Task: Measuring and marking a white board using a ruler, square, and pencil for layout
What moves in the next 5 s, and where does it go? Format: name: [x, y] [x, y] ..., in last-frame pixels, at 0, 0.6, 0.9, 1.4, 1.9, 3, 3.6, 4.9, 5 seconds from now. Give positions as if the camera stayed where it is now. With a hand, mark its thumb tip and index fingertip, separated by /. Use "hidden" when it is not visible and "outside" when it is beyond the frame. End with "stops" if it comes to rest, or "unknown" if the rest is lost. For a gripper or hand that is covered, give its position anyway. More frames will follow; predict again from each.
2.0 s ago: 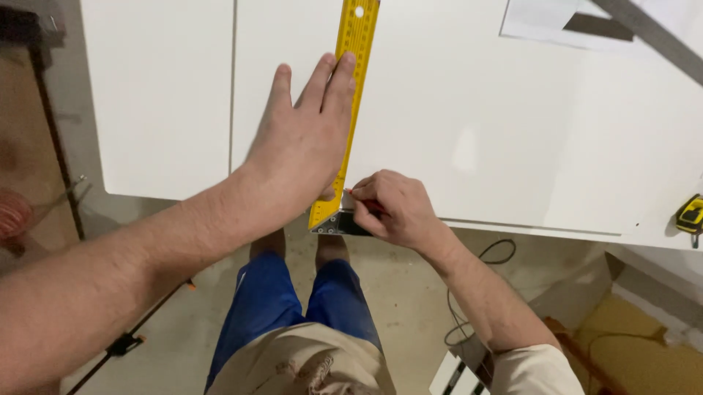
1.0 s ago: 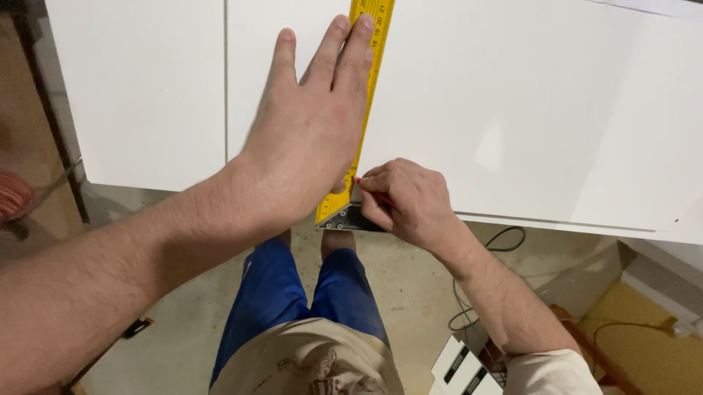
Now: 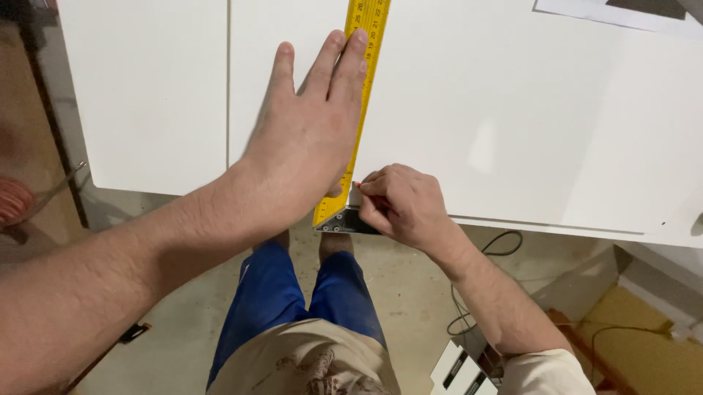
yellow try square with black handle: [355, 121] [354, 122] [354, 121] [352, 120] [351, 120] [362, 145] [466, 147] [463, 134] [464, 134]
red pencil: [371, 195] [371, 196] [369, 194] [370, 194] [369, 194] hidden [498, 239] [508, 236] [509, 237]
left hand: [336, 151]/[362, 56] [333, 152]/[363, 56] [333, 149]/[361, 56] [333, 147]/[358, 55] [329, 172]/[356, 58] [348, 202]/[378, 74] [441, 220]/[476, 126] [444, 218]/[480, 112] [446, 220]/[480, 113]
right hand: [363, 190]/[368, 188] [361, 187]/[366, 188] [361, 187]/[366, 188] [361, 184]/[367, 188] [360, 184]/[367, 188] [396, 243]/[400, 227] [475, 234]/[489, 226] [481, 232]/[494, 226] [481, 232]/[495, 226]

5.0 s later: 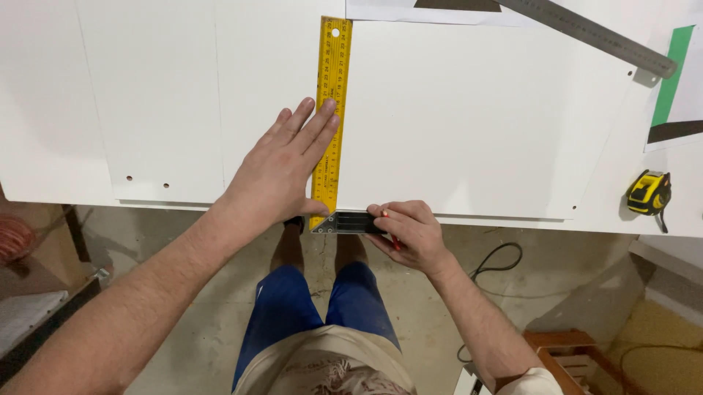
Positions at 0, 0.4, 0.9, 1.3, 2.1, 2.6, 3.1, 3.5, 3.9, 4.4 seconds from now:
red pencil: [391, 233] [391, 231] [391, 228] [393, 226] [379, 208] [358, 207] [364, 205] [379, 218] stops
right hand: [368, 230]/[373, 222] [367, 231]/[373, 223] [367, 231]/[375, 217] [367, 231]/[375, 215] [370, 208]/[363, 199] [344, 204]/[341, 197] [356, 205]/[346, 198] [365, 235]/[363, 221] stops

